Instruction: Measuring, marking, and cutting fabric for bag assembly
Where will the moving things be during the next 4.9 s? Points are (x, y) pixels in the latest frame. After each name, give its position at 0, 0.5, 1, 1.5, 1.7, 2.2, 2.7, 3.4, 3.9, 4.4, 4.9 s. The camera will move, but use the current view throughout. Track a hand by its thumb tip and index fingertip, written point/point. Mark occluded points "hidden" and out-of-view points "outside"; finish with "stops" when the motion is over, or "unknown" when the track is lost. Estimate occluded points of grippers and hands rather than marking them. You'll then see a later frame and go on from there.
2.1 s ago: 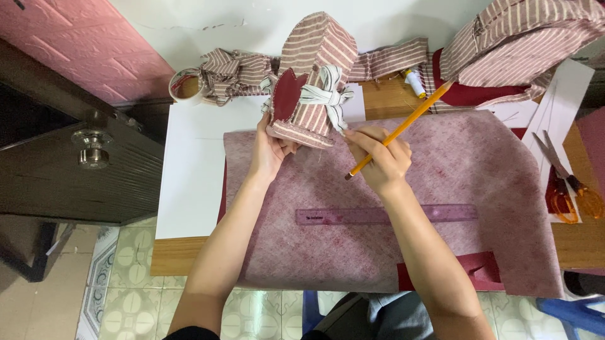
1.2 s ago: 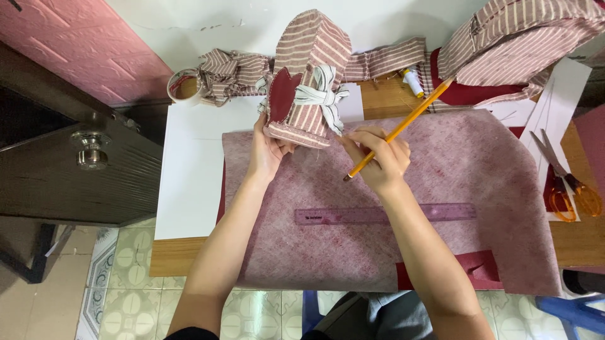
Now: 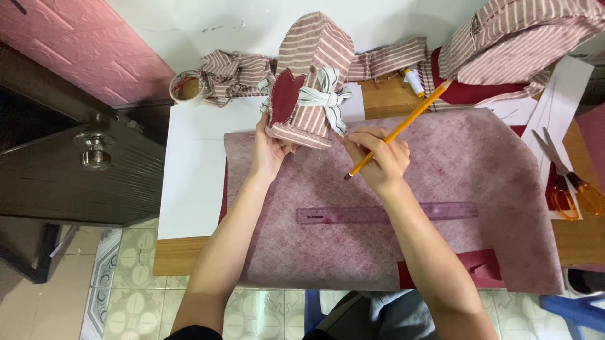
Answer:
small striped bag with red heart and white bows: (308, 83) (308, 82) (305, 80) (302, 78) (301, 80) (299, 76) (299, 77) (296, 77) (300, 82) (301, 82) (292, 77)
yellow pencil: (398, 129) (399, 128) (396, 130) (399, 124) (396, 120) (382, 126) (388, 127) (384, 125) (388, 126) (398, 123) (375, 119)
left hand: (263, 114)/(285, 118) (262, 113)/(283, 118) (262, 114)/(284, 120) (259, 114)/(282, 121) (258, 113)/(280, 118) (258, 112)/(278, 114) (258, 110)/(278, 109) (256, 110)/(276, 110) (260, 112)/(278, 108) (260, 110)/(277, 107) (258, 114)/(279, 112)
right hand: (346, 131)/(350, 138) (347, 131)/(350, 139) (347, 132)/(350, 140) (350, 125)/(351, 129) (354, 122)/(353, 114) (338, 139)/(343, 125) (345, 132)/(346, 129) (340, 137)/(345, 129) (346, 134)/(347, 133) (355, 130)/(357, 126) (328, 145)/(341, 128)

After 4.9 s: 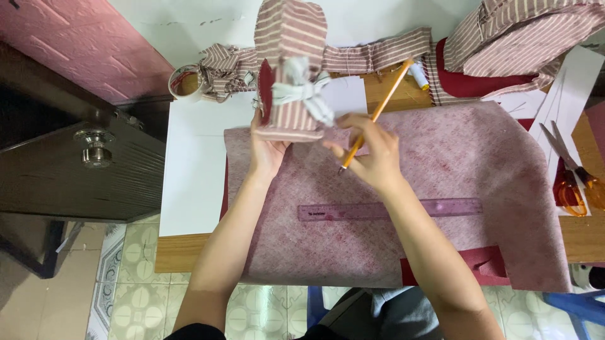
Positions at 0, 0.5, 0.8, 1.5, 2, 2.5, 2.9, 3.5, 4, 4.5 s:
small striped bag with red heart and white bows: (291, 72) (283, 85) (267, 87) (251, 89) (271, 94) (302, 92) (295, 91) (273, 91) (244, 90) (251, 107)
yellow pencil: (376, 115) (348, 132) (357, 132) (361, 130) (351, 137) (352, 137) (365, 130) (367, 124) (385, 115) (373, 108)
left hand: (256, 110)/(278, 108) (266, 115)/(287, 112) (257, 123)/(282, 114) (267, 126)/(285, 120) (272, 129)/(288, 119) (274, 131)/(288, 123) (276, 128)/(288, 123) (293, 131)/(301, 124) (268, 124)/(283, 127) (281, 129)/(296, 150)
right hand: (328, 143)/(342, 125) (321, 149)/(318, 148) (328, 145)/(324, 142) (334, 142)/(331, 139) (317, 158)/(318, 145) (324, 158)/(328, 153) (333, 141)/(331, 137) (332, 136)/(332, 135) (349, 122)/(350, 117) (334, 126)/(341, 107)

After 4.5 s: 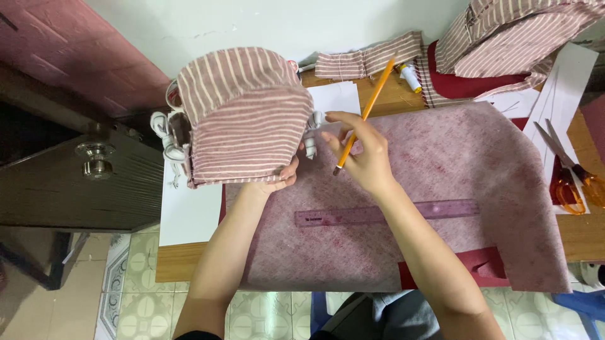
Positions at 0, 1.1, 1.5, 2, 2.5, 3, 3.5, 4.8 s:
small striped bag with red heart and white bows: (244, 118) (286, 107) (335, 100) (332, 100) (330, 118) (326, 108) (320, 101) (317, 104)
yellow pencil: (364, 116) (389, 114) (407, 99) (399, 97) (401, 95) (404, 93) (367, 112) (380, 105)
left hand: (275, 138)/(290, 159) (279, 131)/(297, 132) (282, 129)/(276, 112) (277, 138)/(261, 115) (270, 137)/(262, 112) (273, 130)/(241, 101) (294, 143)/(293, 125) (293, 140)/(288, 127)
right hand: (326, 134)/(332, 116) (403, 127)/(366, 108) (373, 105)/(397, 68) (361, 112)/(389, 70) (368, 127)/(390, 85) (354, 130)/(387, 97) (335, 150)/(336, 126) (336, 136)/(339, 107)

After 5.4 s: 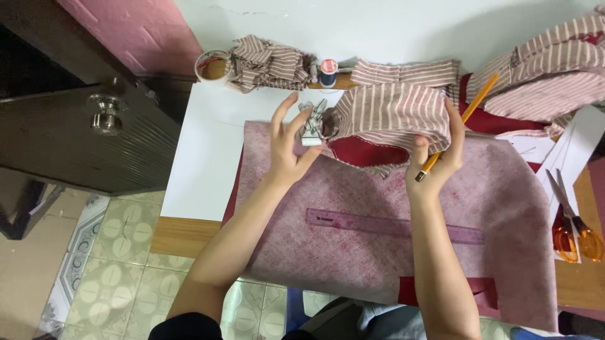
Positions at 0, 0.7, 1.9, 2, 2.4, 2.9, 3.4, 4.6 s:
small striped bag with red heart and white bows: (380, 125) (386, 137) (333, 91) (330, 90) (338, 97) (317, 83) (330, 93) (336, 99)
yellow pencil: (458, 127) (449, 124) (451, 118) (446, 121) (444, 122) (423, 124) (391, 136) (436, 130)
left hand: (325, 138)/(311, 107) (340, 165)/(332, 136) (304, 110)/(307, 101) (301, 109)/(310, 101) (304, 112)/(317, 106) (292, 105)/(312, 102) (300, 109)/(319, 109) (309, 111)/(317, 109)
right hand: (416, 142)/(450, 103) (458, 119)/(432, 131) (409, 120)/(422, 109) (410, 121)/(417, 114) (415, 122)/(411, 119) (378, 134)/(389, 113) (367, 146)/(369, 141) (414, 137)/(401, 122)

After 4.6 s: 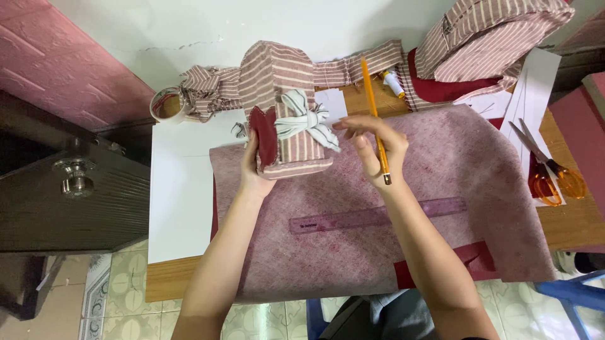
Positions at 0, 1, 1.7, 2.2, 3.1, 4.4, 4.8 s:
small striped bag with red heart and white bows: (284, 111) (261, 133) (260, 144) (249, 136) (257, 130) (242, 121) (241, 120)
yellow pencil: (375, 121) (334, 157) (326, 180) (341, 157) (334, 157) (347, 145) (337, 142)
left hand: (260, 130)/(268, 126) (274, 142)/(295, 150) (290, 138)/(296, 158) (294, 136)/(289, 160) (277, 141)/(306, 133) (262, 130)/(284, 126) (261, 130)/(282, 126)
right hand: (355, 133)/(342, 120) (300, 188)/(301, 167) (304, 189)/(294, 187) (311, 180)/(311, 173) (311, 175)/(310, 165) (316, 160)/(316, 155) (312, 159)/(312, 156)

